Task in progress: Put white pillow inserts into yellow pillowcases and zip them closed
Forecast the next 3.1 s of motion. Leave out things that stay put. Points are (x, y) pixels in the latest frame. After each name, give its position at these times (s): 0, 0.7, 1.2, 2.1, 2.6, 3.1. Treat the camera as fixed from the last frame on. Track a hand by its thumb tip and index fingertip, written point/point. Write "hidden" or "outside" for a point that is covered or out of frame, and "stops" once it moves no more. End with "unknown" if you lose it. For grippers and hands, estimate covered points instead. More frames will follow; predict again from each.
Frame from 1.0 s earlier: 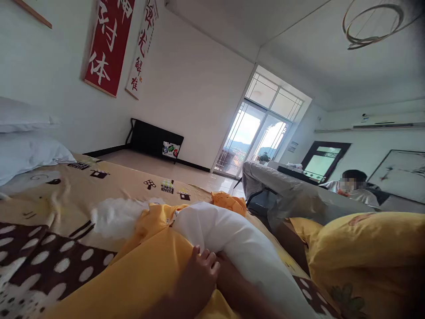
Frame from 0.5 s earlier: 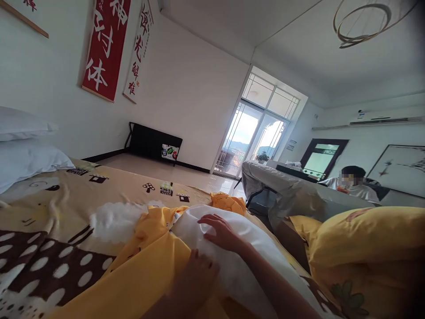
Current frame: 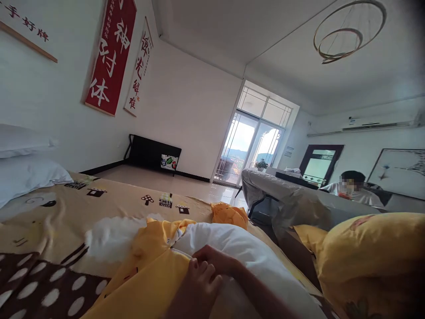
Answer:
yellow pillowcase: (156, 275) (182, 271) (181, 267) (176, 268) (185, 265) (183, 266)
white pillow insert: (249, 264) (257, 272) stops
left hand: (214, 284)/(216, 285) (159, 242)/(147, 256) (156, 219)/(170, 227) (160, 225)/(157, 231) (176, 238)/(175, 235) (182, 242)/(178, 231)
right hand: (199, 238)/(194, 240) (207, 234)/(205, 239) (197, 246)/(198, 251) (176, 258)/(174, 261) (194, 246)/(191, 248) (191, 245)/(190, 250)

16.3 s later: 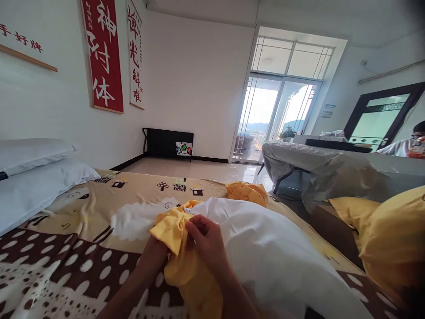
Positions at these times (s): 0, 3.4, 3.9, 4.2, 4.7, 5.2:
yellow pillowcase: (185, 257) (171, 255) (157, 257) (162, 250) (158, 246) (153, 261)
left hand: (177, 232)/(175, 232) (141, 242)/(138, 244) (131, 228)/(131, 242) (141, 238)/(140, 239) (120, 214)/(123, 219) (124, 218)/(128, 218)
right hand: (186, 222)/(187, 230) (213, 238)/(218, 243) (173, 232)/(177, 234) (172, 217)/(173, 214) (186, 208)/(190, 213) (195, 287)/(198, 283)

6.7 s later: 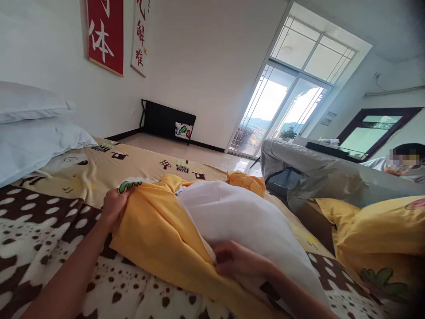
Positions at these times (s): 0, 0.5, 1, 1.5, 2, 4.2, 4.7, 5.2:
yellow pillowcase: (163, 239) (170, 244) (171, 241) (167, 239) (167, 236) (167, 236) (157, 235) (158, 242)
white pillow insert: (249, 232) (249, 232) (249, 232) (249, 232) (249, 232) hidden hidden (247, 224)
right hand: (216, 276)/(219, 275) (233, 251)/(243, 255) (213, 211)/(219, 213) (210, 225)/(213, 229) (208, 230)/(208, 238) unknown

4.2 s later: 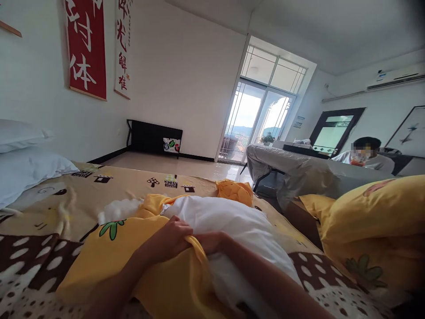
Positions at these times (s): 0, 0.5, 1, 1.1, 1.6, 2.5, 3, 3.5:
yellow pillowcase: (149, 261) (138, 262) (143, 270) (144, 267) (141, 271) (124, 267) (124, 261) (126, 263)
white pillow insert: hidden hidden (231, 234) (229, 242) (236, 244) (225, 245) (230, 243) hidden
left hand: (188, 240)/(183, 245) (184, 234)/(191, 238) (184, 235)/(172, 246) (187, 237)/(173, 245) (181, 244)/(174, 247) (164, 211)/(164, 212) (164, 208)/(162, 214) (163, 208)/(166, 206)

